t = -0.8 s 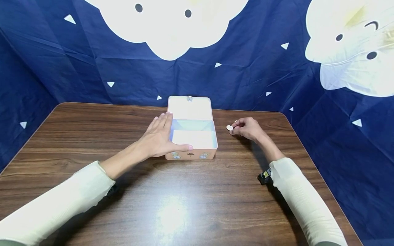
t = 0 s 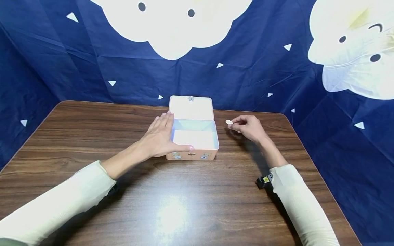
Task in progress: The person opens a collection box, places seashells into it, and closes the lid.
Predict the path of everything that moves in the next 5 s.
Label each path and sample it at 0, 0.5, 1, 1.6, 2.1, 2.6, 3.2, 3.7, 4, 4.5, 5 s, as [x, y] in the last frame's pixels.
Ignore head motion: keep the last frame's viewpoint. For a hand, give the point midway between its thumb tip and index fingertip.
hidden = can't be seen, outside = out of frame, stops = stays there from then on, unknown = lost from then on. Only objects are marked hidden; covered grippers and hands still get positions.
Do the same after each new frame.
large white seashell: [229, 122] [224, 120] [216, 118] [207, 120] [198, 124] [194, 134] stops
right hand: [225, 125] [219, 123] [212, 121] [202, 123] [194, 126] [195, 125] [200, 125] [208, 125] [214, 125] [224, 127] [235, 128]

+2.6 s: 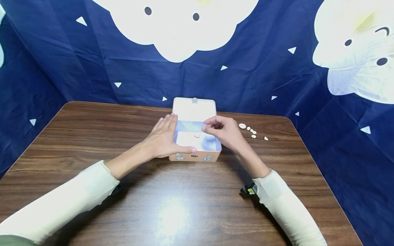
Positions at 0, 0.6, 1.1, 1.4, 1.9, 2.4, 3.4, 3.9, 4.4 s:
right hand: [198, 126] [203, 126] [212, 126] [217, 127] [227, 129] [238, 130] [259, 133] [263, 136] [263, 138]

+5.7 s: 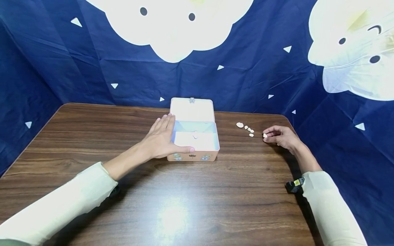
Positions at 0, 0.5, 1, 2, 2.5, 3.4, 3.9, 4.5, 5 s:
small white pointed seashell: [265, 136] [264, 136] [260, 135] [247, 130] [241, 130] [229, 132] [225, 128] [218, 121] [209, 120]
right hand: [259, 137] [258, 137] [254, 135] [241, 131] [236, 132] [223, 133] [219, 128] [212, 122] [204, 121]

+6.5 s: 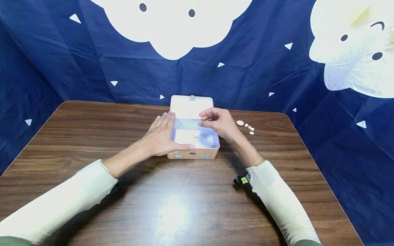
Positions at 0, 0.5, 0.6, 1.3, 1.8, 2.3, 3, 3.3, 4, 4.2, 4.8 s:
right hand: [194, 120] [197, 121] [198, 121] [208, 123] [214, 125] [224, 125] [238, 126] [243, 127] [249, 133] stops

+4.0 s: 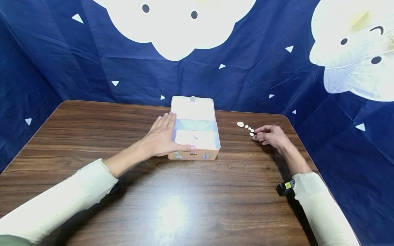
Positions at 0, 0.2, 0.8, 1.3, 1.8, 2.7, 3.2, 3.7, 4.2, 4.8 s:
small white oval seashell: [252, 135] [252, 135] [251, 135] [251, 135] [253, 134] [250, 132] [243, 133] [238, 129] [233, 125] [227, 123]
right hand: [249, 135] [249, 136] [247, 136] [247, 137] [248, 135] [245, 133] [239, 132] [235, 128] [229, 123] [222, 122]

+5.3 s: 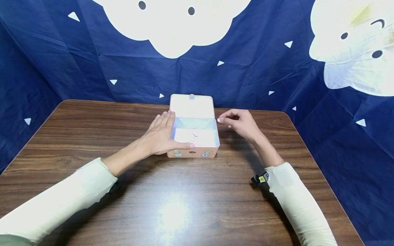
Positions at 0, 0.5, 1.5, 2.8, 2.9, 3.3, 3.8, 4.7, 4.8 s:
small white oval seashell: [219, 120] [213, 120] [201, 121] hidden hidden hidden hidden hidden hidden
right hand: [215, 119] [207, 119] [195, 121] [203, 120] [205, 120] [211, 122] [221, 122] [238, 121] [239, 121]

